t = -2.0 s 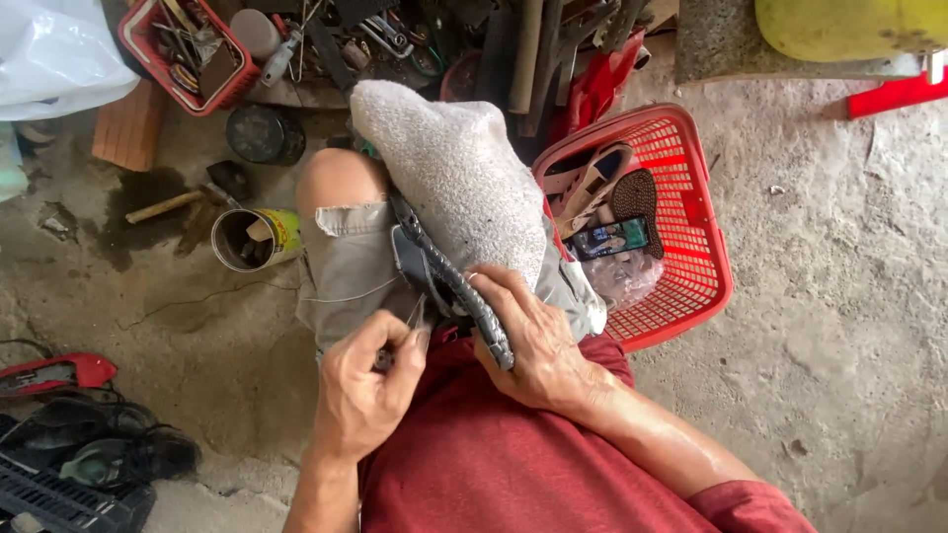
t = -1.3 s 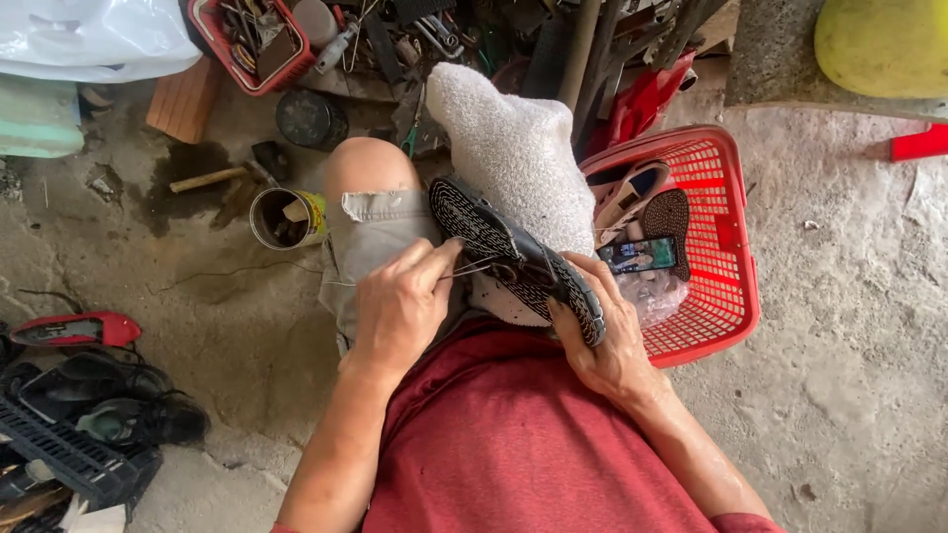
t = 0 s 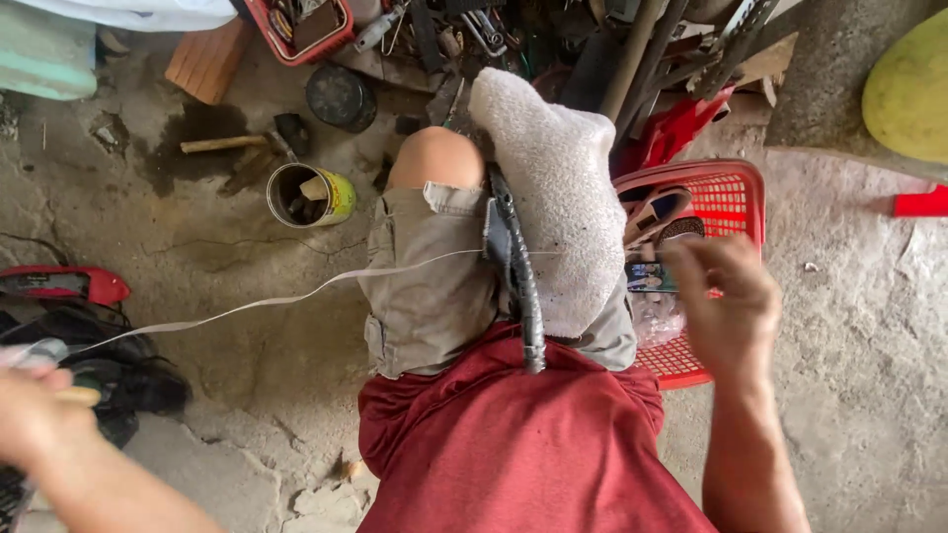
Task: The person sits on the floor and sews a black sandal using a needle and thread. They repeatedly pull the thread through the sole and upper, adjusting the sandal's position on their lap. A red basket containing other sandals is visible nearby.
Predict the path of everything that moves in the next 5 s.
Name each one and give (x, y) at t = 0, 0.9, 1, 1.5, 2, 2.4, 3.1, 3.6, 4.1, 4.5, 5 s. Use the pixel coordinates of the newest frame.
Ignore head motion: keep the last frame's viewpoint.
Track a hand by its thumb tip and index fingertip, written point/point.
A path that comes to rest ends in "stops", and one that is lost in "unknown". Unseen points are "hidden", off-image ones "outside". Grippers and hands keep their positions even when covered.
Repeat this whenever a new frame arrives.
black sandal: (515, 266) (505, 267) (506, 267) (512, 267) (515, 265) (526, 264) (553, 250) (560, 245) (561, 244) (578, 247) (584, 248)
wooden-handled sewing awl: (71, 395) (459, 269) (462, 270) (469, 276) (476, 283) (490, 287) (503, 281) (511, 305) (510, 300) (513, 278) (554, 298)
white thread: (311, 290) (543, 264) (554, 265) (551, 265) (418, 258) (421, 260) (415, 266) (423, 271) (418, 267) (447, 271) (447, 271)
left hand: (35, 332)/(46, 326) (467, 266)/(480, 263) (469, 267)/(485, 263) (480, 266)/(495, 261) (489, 265)/(496, 267) (497, 269)/(502, 274) (510, 270)/(520, 261) (523, 280)/(536, 273) (517, 281)/(532, 273) (491, 318)/(506, 265) (540, 329)/(552, 295)
right hand: (665, 254)/(669, 254) (563, 280)/(577, 302) (583, 283)/(590, 310) (622, 277)/(623, 319) (491, 393)/(550, 260) (514, 373)/(546, 298) (590, 307)/(589, 313) (605, 292)/(599, 288) (592, 285)/(594, 285) (623, 288)/(633, 276) (629, 288)/(650, 238)

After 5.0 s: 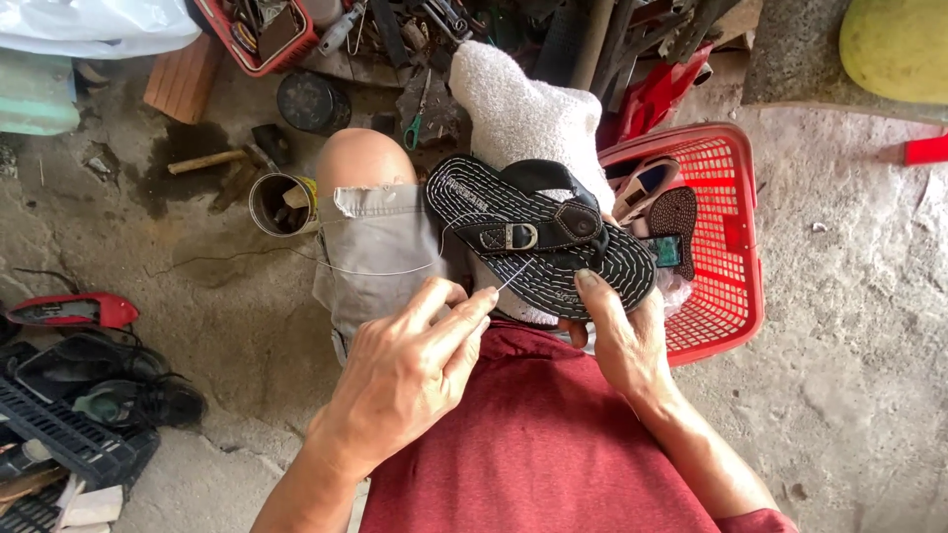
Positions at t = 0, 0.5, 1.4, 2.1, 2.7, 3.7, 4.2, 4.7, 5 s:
black sandal: (539, 235) (539, 242) (543, 239) (549, 228) (552, 226) (470, 259) (455, 246) (435, 256) (437, 257)
wooden-handled sewing awl: (496, 290) (488, 264) (483, 263) (500, 245) (505, 243) (424, 255) hidden hidden hidden
white thread: (385, 274) (385, 274) (385, 274) (385, 274) (385, 274) (385, 274) (385, 274) (512, 227) (500, 225)
left hand: (484, 323)/(494, 287) (472, 297)/(485, 265) (468, 292)/(479, 260) (483, 266)/(489, 261) (491, 264)/(489, 266) (433, 255)/(447, 253) (426, 246)/(439, 242) (394, 261)/(404, 256) (415, 251)/(406, 260)
right hand: (581, 273)/(606, 219) (581, 276)/(566, 263) (587, 270)/(593, 294) (601, 258)/(587, 250) (598, 257)/(593, 255) (496, 328)/(485, 250) (489, 316)/(476, 236) (541, 275)/(554, 239) (508, 245)/(506, 225)

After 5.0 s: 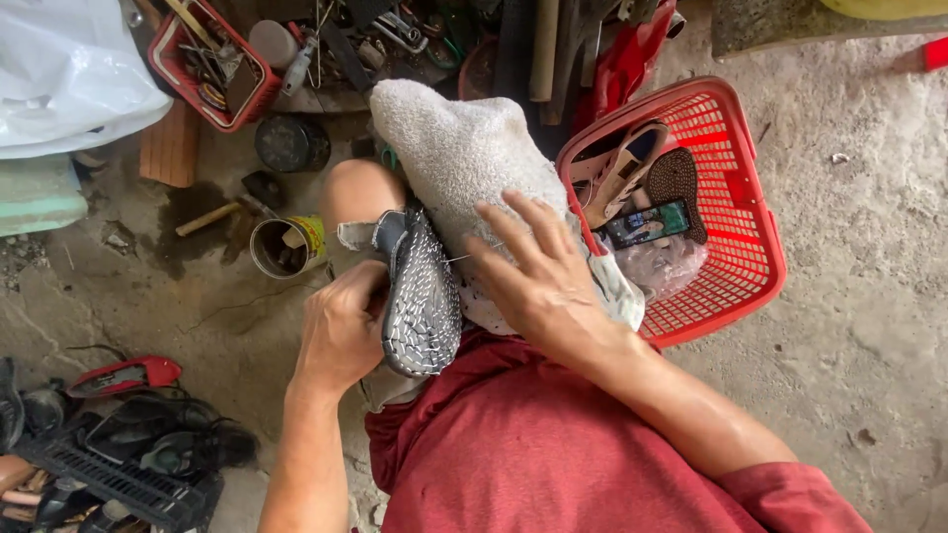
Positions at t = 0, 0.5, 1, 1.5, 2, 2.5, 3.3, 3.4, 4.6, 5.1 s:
black sandal: (419, 289) (438, 286) (439, 284) (427, 287) (419, 291) (439, 285) (417, 295) (419, 296) (393, 330) (435, 302)
wooden-handled sewing awl: hidden hidden hidden hidden hidden hidden (363, 332) (354, 341) (385, 341) (399, 362)
white thread: (459, 259) (460, 266) (457, 261) (452, 267) (456, 274) (460, 269) (446, 273) (439, 276) (318, 328) (357, 332)
left hand: (395, 287)/(390, 297) (411, 286)/(401, 298) (414, 278)/(404, 299) (405, 289)/(397, 302) (397, 302)/(389, 316) (397, 292)/(404, 294) (390, 328)/(374, 348) (387, 337)/(361, 366) (415, 319)/(426, 347) (430, 332)/(444, 351)
right hand: (483, 267)/(475, 249) (469, 282)/(460, 275) (471, 274)/(459, 267) (470, 275)/(445, 247) (476, 284)/(453, 245) (472, 286)/(452, 267) (468, 270)/(449, 271) (474, 268)/(455, 266) (462, 349)/(465, 320) (475, 346)/(434, 333)

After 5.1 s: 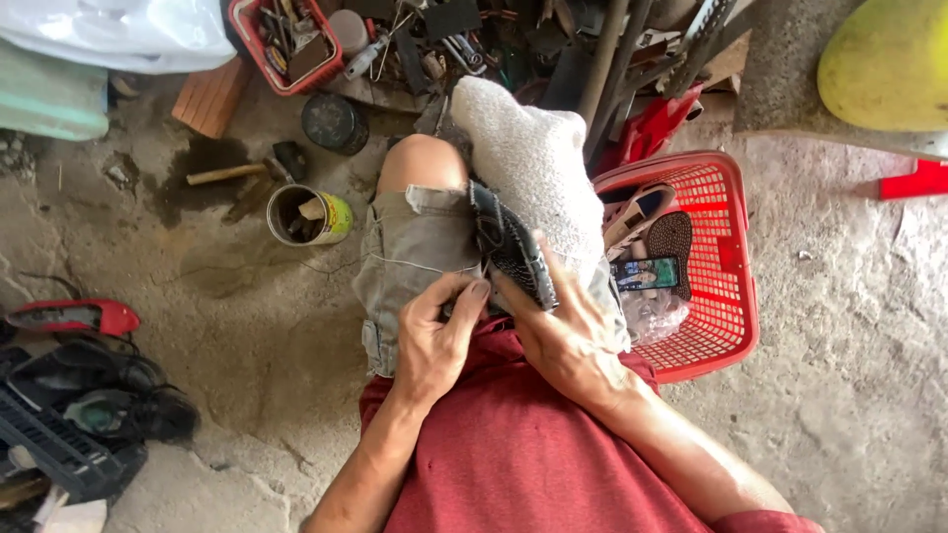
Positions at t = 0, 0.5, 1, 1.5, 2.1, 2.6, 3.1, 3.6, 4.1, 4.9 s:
black sandal: (512, 246) (498, 256) (495, 255) (506, 242) (512, 244) (487, 264) (487, 263) (488, 257) (504, 251) (530, 250)
wooden-handled sewing awl: (449, 308) (432, 293) (471, 307) (489, 293) (500, 272) (337, 392) (92, 452) (431, 294) (471, 302) (525, 306)
white thread: (422, 266) (454, 269) (409, 273) (397, 275) (380, 270) (414, 336) (281, 342) (369, 291) (375, 289) (416, 285)
left hand: (486, 285)/(491, 306) (459, 269)/(447, 265) (482, 302)/(496, 276) (481, 276)/(491, 249) (487, 264)/(488, 264) (374, 393)/(368, 401) (44, 434)/(65, 434) (447, 295)/(445, 265) (488, 291)/(510, 286) (518, 297)/(526, 295)
right hand: (521, 307)/(491, 285) (540, 331)/(493, 310) (514, 320)/(513, 219) (514, 323)/(540, 211) (518, 323)/(550, 214) (521, 328)/(515, 233) (551, 273)/(520, 257) (584, 244)/(577, 259) (560, 257)/(541, 221) (582, 352)/(582, 309)

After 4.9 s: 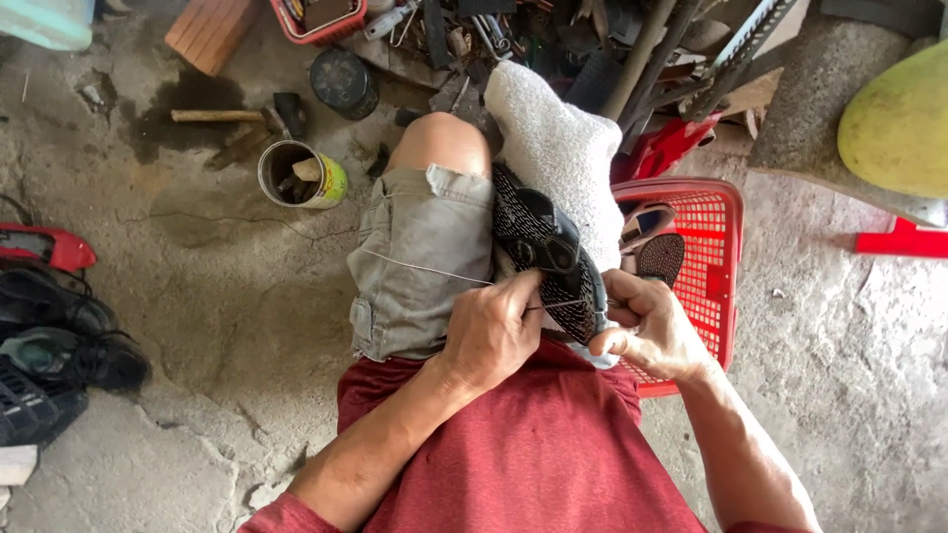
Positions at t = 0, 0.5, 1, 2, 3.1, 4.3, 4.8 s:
black sandal: (551, 252) (577, 240) (572, 238) (572, 238) (585, 229) (515, 248) (503, 240)
wooden-handled sewing awl: (536, 308) (536, 286) (537, 259) (551, 234) hidden (486, 230) (475, 224)
white thread: (430, 269) (557, 264) stops
left hand: (531, 297)/(539, 297) (481, 274)/(503, 240) (512, 300)/(539, 257) (529, 253)/(516, 263) (555, 235)/(542, 244) (475, 240)/(495, 239) (472, 234)/(479, 236)
right hand: (589, 363)/(590, 319) (599, 275)/(586, 288) (591, 281)/(584, 302) (606, 278)/(597, 291) (617, 266)/(611, 291) (516, 312)/(537, 252) (510, 311)/(524, 244)

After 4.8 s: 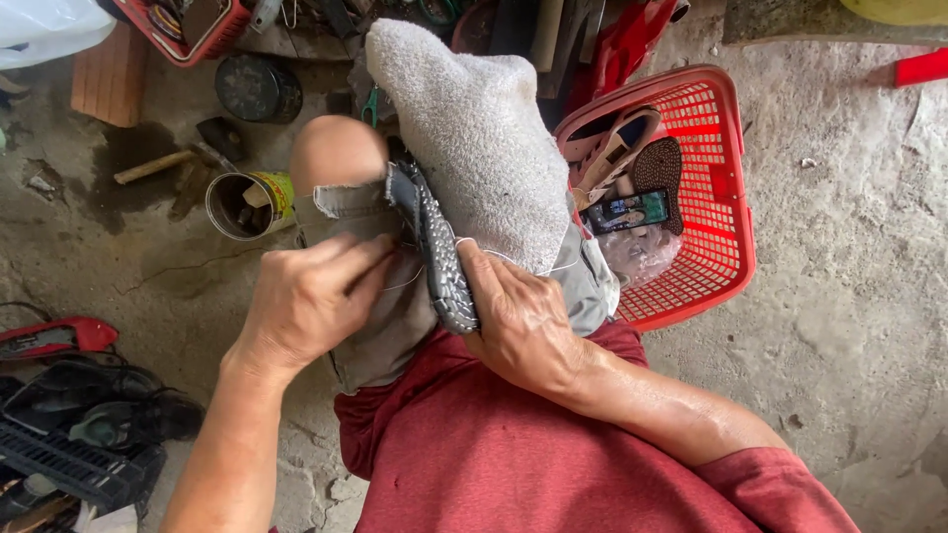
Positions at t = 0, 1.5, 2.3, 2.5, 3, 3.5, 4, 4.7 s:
wooden-handled sewing awl: (394, 247) hidden hidden hidden hidden hidden (321, 332) (379, 294)
white thread: (496, 255) (500, 222) (456, 232) (460, 233) (449, 234) (411, 263) (375, 289) (402, 273)
left hand: (393, 259)/(402, 259) (397, 260)/(383, 267) (403, 255)/(388, 271) (399, 255)/(393, 274) (401, 261)/(387, 277) (397, 269)/(381, 284) (359, 325)/(325, 360) (393, 286)/(392, 275)
right hand: (469, 318)/(460, 245) (576, 213)/(589, 193) (480, 237)/(457, 225) (476, 251)/(451, 227) (483, 254)/(453, 240) (481, 248)/(451, 241) (490, 272)/(472, 268) (432, 423)/(437, 299)

